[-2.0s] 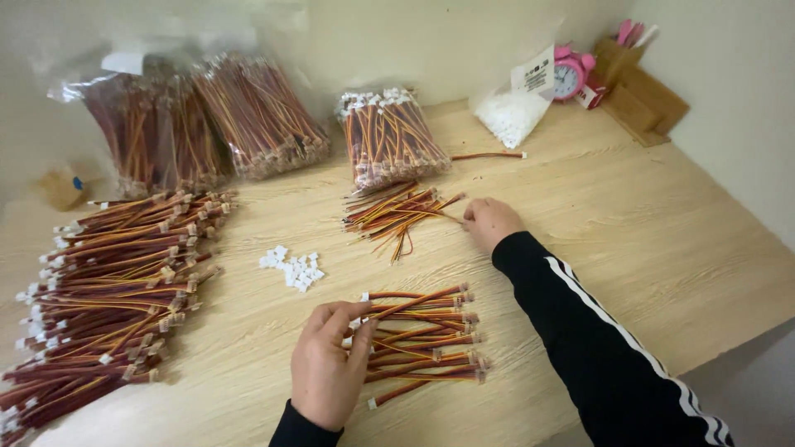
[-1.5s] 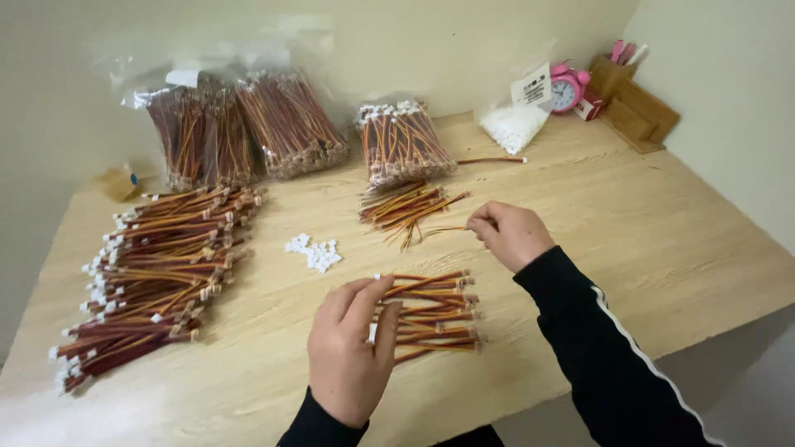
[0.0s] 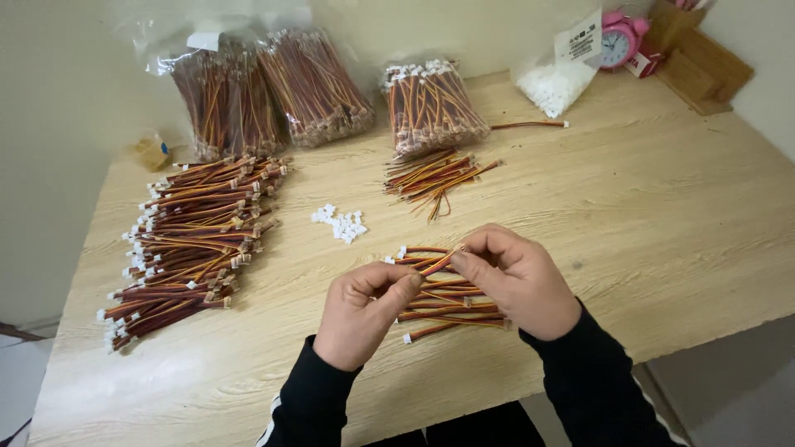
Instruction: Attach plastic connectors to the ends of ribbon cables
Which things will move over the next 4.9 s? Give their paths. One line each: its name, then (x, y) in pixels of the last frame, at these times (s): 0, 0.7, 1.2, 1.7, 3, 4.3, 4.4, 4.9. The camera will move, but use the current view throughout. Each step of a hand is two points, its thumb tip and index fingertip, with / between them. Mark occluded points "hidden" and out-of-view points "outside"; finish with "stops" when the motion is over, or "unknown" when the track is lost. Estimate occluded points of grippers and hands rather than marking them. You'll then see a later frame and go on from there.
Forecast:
red-orange-yellow ribbon cable: (435, 266) (439, 266) (432, 265) (422, 273) (452, 257) (465, 227) (466, 224) (472, 226)
left hand: (417, 281)/(421, 282) (408, 283)/(415, 284) (415, 286)/(423, 286) (402, 281)/(410, 277) (375, 258)/(394, 256) (363, 222)/(352, 206) (368, 224)/(353, 209) (362, 213)/(356, 211)
right hand: (458, 256)/(457, 265) (460, 260)/(461, 253) (435, 253)/(451, 250) (422, 264)/(429, 267) (427, 259)/(434, 266) (430, 230)/(433, 239) (432, 227)/(435, 236) (438, 225)/(443, 235)

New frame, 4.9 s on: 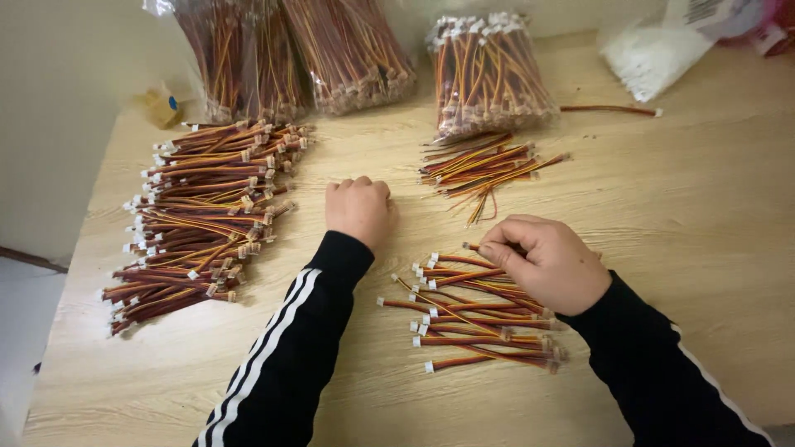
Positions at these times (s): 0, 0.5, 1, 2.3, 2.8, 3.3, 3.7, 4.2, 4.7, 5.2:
red-orange-yellow ribbon cable: (528, 252) (538, 307) (546, 363) (559, 350) (556, 351) (536, 340) (537, 339) (527, 328) (526, 307) (476, 272)
small white plastic connector: hidden (442, 284) (446, 314) (439, 311) (437, 312) (438, 309) (435, 306) (433, 299) (439, 288) (431, 259)
left hand: (391, 203)/(384, 198) (432, 287)/(443, 284) (430, 325)/(447, 313) (432, 334)/(438, 310) (432, 336)/(437, 311) (435, 332)/(437, 305) (433, 327)/(437, 305) (430, 314)/(436, 295) (441, 304)/(445, 283) (435, 285)/(434, 263)
right hand: (485, 245)/(489, 256) (483, 301)/(488, 313) (481, 352)/(488, 357) (469, 343)/(485, 353) (467, 340)/(478, 345) (467, 338)/(472, 340) (458, 335)/(469, 340) (454, 318)/(465, 328) (458, 300)/(461, 306) (567, 163)/(561, 150)

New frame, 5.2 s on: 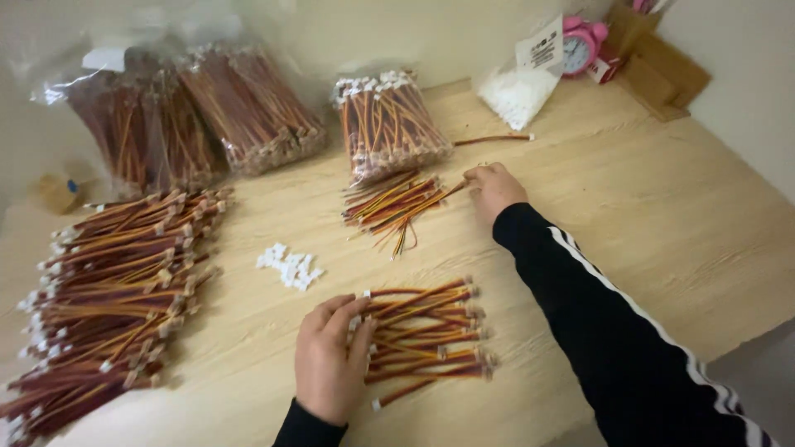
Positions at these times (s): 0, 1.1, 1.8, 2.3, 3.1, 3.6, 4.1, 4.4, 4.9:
red-orange-yellow ribbon cable: (440, 199) (387, 327) (404, 366) (403, 342) (418, 351) (403, 337) (412, 296) (419, 284) (423, 291)
left hand: (370, 320)/(365, 299) (388, 337)/(387, 302) (371, 366)/(381, 363) (340, 355)/(348, 354) (359, 360)/(362, 368) (351, 352)/(354, 348) (318, 285)/(310, 269) (324, 272)/(321, 268) (302, 266)/(300, 262)
right hand: (473, 188)/(466, 178) (399, 306)/(396, 301) (442, 319)/(439, 329) (466, 279)/(476, 255) (379, 348)/(377, 348) (370, 341)/(367, 343) (384, 293)/(381, 297) (392, 280)/(389, 283) (389, 290)/(391, 292)

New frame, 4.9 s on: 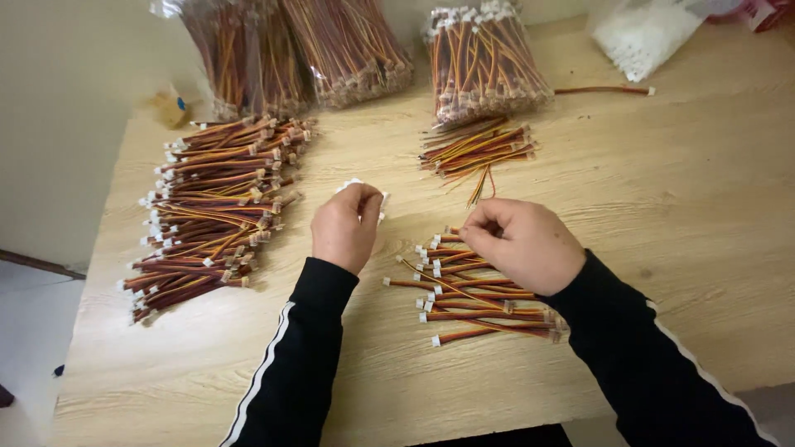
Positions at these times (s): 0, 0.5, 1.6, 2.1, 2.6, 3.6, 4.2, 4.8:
red-orange-yellow ribbon cable: (509, 238) (509, 258) (529, 292) (529, 291) (535, 288) (544, 288) (541, 288) (537, 295)
small white plastic connector: hidden (368, 203) (432, 282) (434, 282) stops
left hand: (379, 201)/(378, 198) (368, 208)/(367, 200) (418, 271)/(435, 266) (418, 271)/(435, 264) (429, 277)/(438, 261) (435, 279)/(444, 266) (422, 274)/(436, 263) (432, 280)/(439, 267)
right hand: (468, 235)/(469, 237) (463, 253)/(466, 255) (461, 299)/(472, 300) (463, 293)/(471, 292) (464, 291)/(480, 292) (466, 283)/(478, 286) (464, 280)/(468, 285) (467, 277)/(472, 282)

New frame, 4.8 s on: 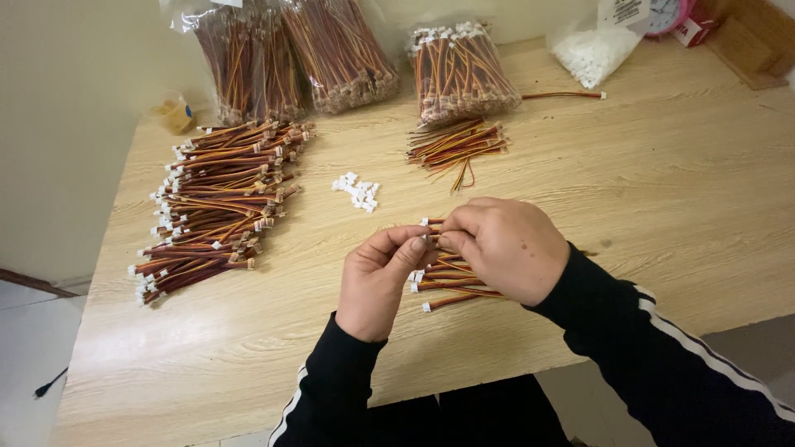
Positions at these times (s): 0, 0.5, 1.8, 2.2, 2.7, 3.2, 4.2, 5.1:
red-orange-yellow ribbon cable: (509, 246) (510, 243) (499, 243) (499, 240) (472, 227) (467, 222) stops
red-orange-yellow ribbon cable: hidden hidden hidden hidden hidden (471, 155) (466, 191) (466, 219)
small white plastic connector: (426, 238) (432, 242) (422, 242) (422, 243) (427, 222) stops
left hand: (420, 239)/(426, 230) (428, 246)/(432, 234) (419, 242)/(428, 232) (417, 243)/(424, 235) (430, 227)/(428, 221) (402, 228)/(400, 213) (459, 207)/(463, 191) (422, 243)/(426, 244)
right hand: (450, 232)/(454, 239) (454, 238)/(462, 244) (443, 241)/(448, 245) (437, 237)/(445, 243) (457, 203)/(458, 202) (500, 155)/(494, 149) (476, 196)/(471, 175) (506, 195)/(510, 206)

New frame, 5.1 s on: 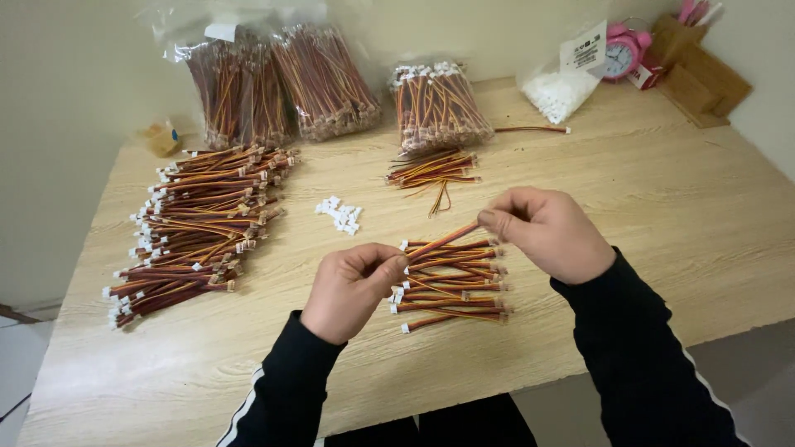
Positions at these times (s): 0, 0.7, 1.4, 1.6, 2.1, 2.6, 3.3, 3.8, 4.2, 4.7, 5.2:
red-orange-yellow ribbon cable: (445, 240) (442, 253) (459, 248) (452, 252) (455, 231) (453, 225) (464, 228) (469, 252) (474, 265) stops
left hand: (404, 263)/(407, 263) (401, 266)/(406, 268) (401, 267)/(403, 267) (395, 272)/(397, 270) (351, 235)/(352, 225) (361, 212)/(358, 209) (365, 219)/(362, 215) (394, 255)/(397, 241) (393, 267)/(401, 252) (390, 267)/(396, 253) (389, 266)/(393, 252)
right hand: (481, 218)/(484, 228) (454, 252)/(457, 257) (427, 254)/(430, 261) (423, 259)/(426, 264) (413, 241)/(417, 245) (423, 224)/(422, 230) (429, 228)/(430, 235) (420, 252)/(427, 257) (425, 266)/(430, 271) (421, 264)/(428, 271) (418, 261)/(424, 268)

